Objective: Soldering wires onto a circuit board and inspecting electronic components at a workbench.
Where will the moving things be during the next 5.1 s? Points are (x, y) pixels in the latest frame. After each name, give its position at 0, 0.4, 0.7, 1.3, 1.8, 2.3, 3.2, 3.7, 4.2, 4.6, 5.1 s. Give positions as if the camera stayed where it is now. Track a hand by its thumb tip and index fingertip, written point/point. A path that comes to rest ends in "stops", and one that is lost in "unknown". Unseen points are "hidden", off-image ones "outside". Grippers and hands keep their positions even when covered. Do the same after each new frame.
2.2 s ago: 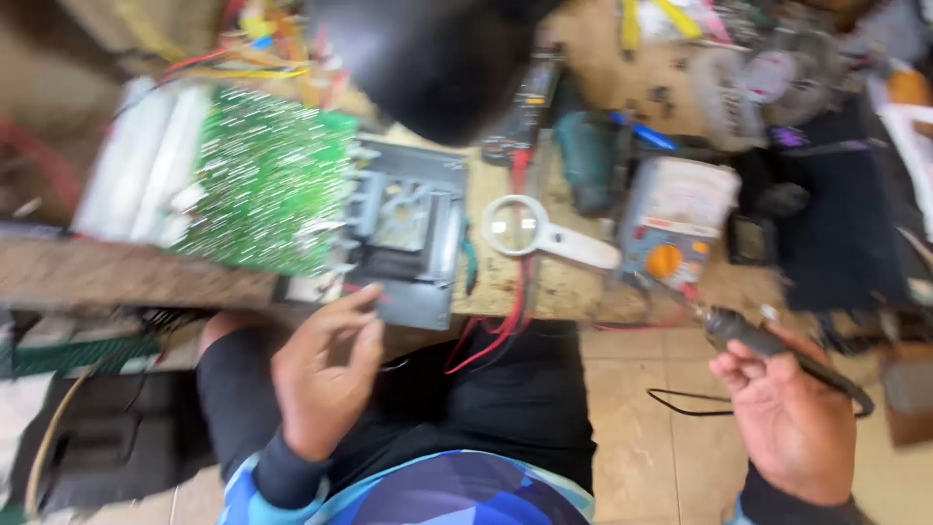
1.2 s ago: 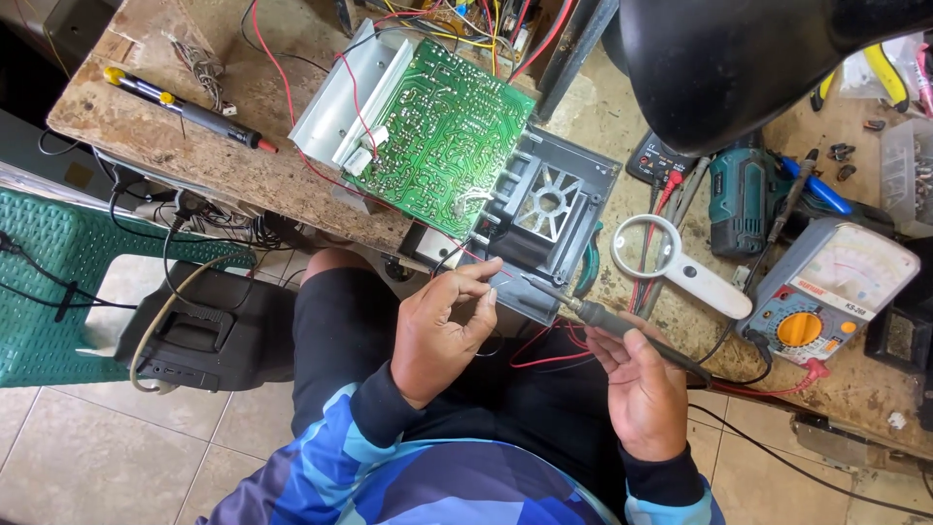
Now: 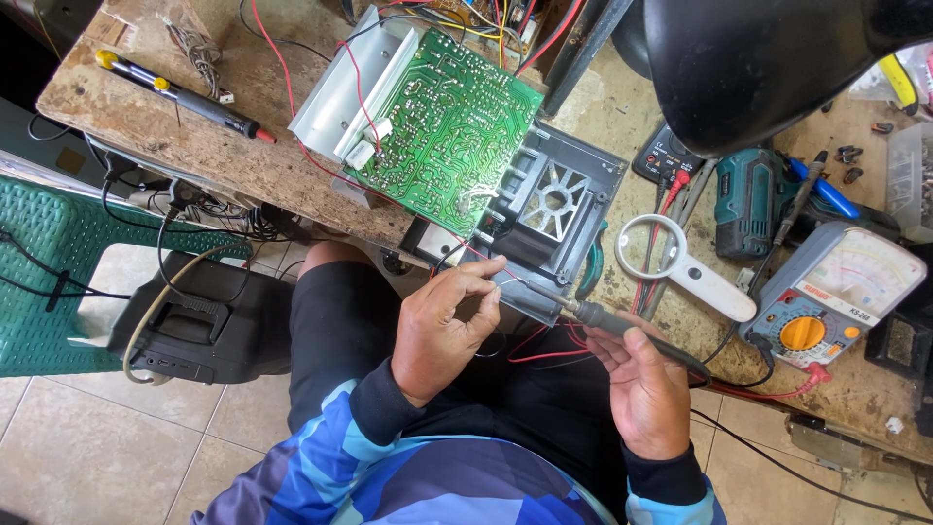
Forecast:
soldering iron: (609, 322) (609, 322) (609, 322) (663, 330) (670, 315) (641, 272) (544, 163) (517, 162) (502, 156) (497, 148) (496, 138)
long thin red wire: (290, 99) (289, 100) (290, 100) (290, 113) (264, 152) (278, 159) (180, 7) (176, 42) (194, 55) stops
short piece of solder wire: (506, 281) (506, 281) (507, 281) (482, 320) hidden hidden (318, 402) stops
left hand: (495, 291)/(491, 297) (495, 289)/(492, 297) (498, 291)/(495, 296) (473, 326)/(467, 327) (378, 309)/(359, 300) (372, 324)/(363, 301) (384, 64)/(368, 64) (373, 65)/(352, 79) (373, 70)/(343, 81) (376, 66)/(347, 77) (378, 63)/(345, 77)
right hand: (633, 334)/(612, 316) (632, 334)/(611, 316) (632, 334)/(613, 317) (695, 348)/(668, 332) (710, 330)/(686, 304) (676, 285)/(661, 258) (564, 184)/(574, 161) (528, 186)/(545, 160) (513, 173)/(526, 153) (511, 166)/(523, 147) (509, 148)/(521, 137)

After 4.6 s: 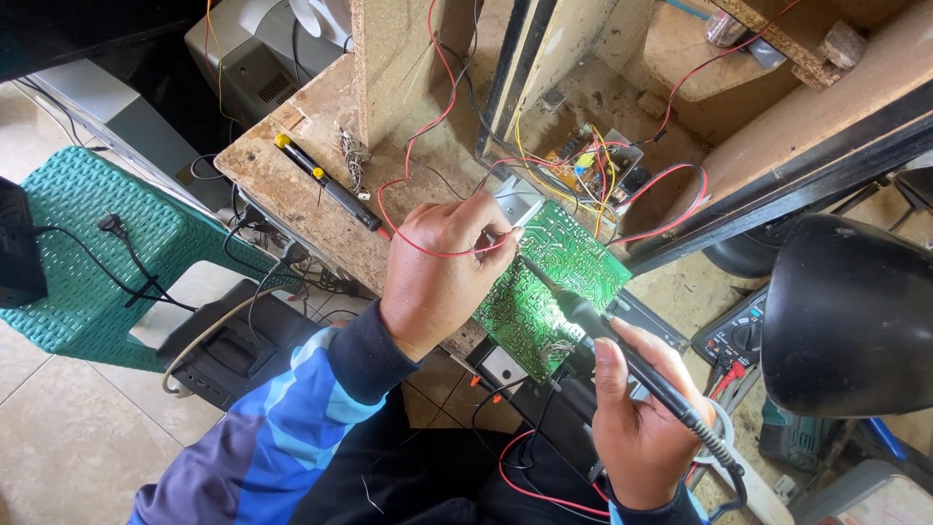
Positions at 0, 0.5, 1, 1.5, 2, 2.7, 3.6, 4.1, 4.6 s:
soldering iron: (595, 324) (598, 318) (600, 317) (603, 323) (590, 332) (581, 335) (578, 332) (596, 337) (626, 381)
right hand: (605, 345)/(617, 329) (610, 334)/(618, 323) (613, 336)/(622, 319) (615, 339)/(626, 325) (593, 355)/(613, 334) (580, 358)/(596, 342) (580, 357)/(596, 341) (598, 366)/(616, 349) (641, 420)/(654, 397)

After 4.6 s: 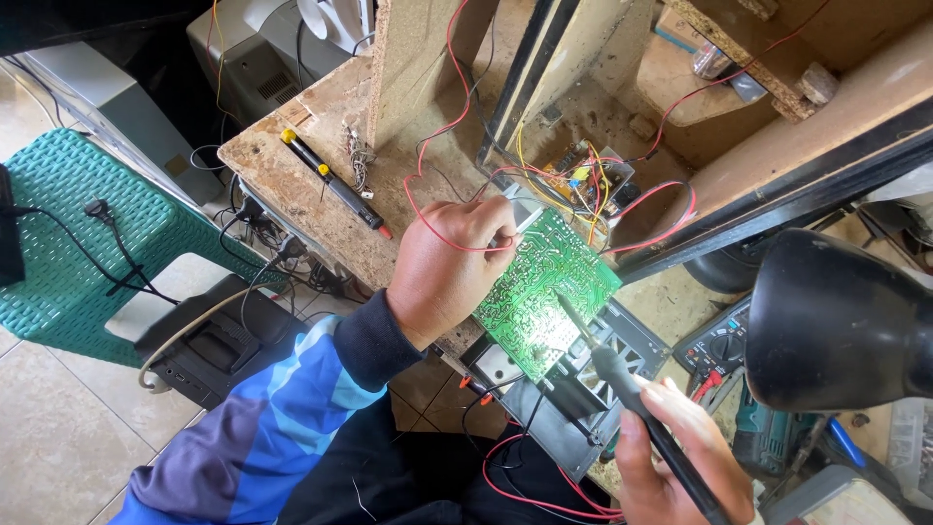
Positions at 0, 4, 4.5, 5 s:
long thin red wire: (408, 184) (382, 193) stops
right hand: (633, 415)/(645, 394) outside outside/(871, 521) outside

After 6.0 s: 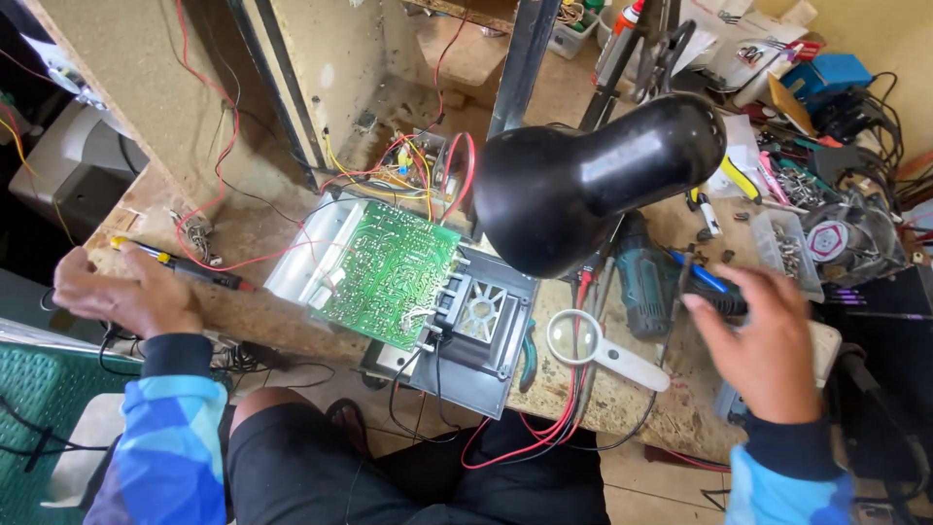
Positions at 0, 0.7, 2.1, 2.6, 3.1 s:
left hand: (124, 255)/(86, 255) (98, 248)/(95, 258) (143, 248)/(136, 270) (137, 247)/(122, 267) (52, 301)/(78, 302)
right hand: (690, 302)/(718, 270) (631, 250)/(650, 233) unknown

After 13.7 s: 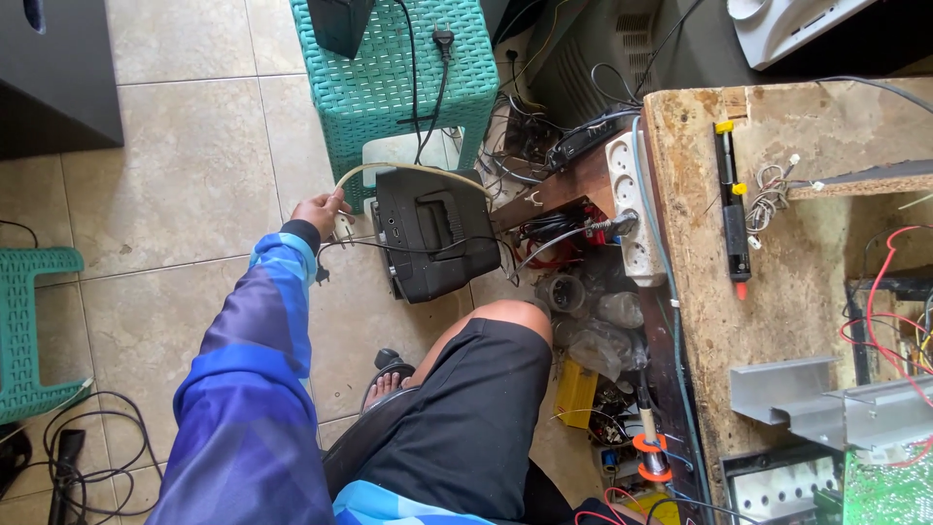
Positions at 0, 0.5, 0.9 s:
black power cord with plug: (408, 249) (415, 246) (484, 249)
left hand: (348, 192)/(355, 210) (344, 191)/(338, 201) (394, 187)/(389, 170)

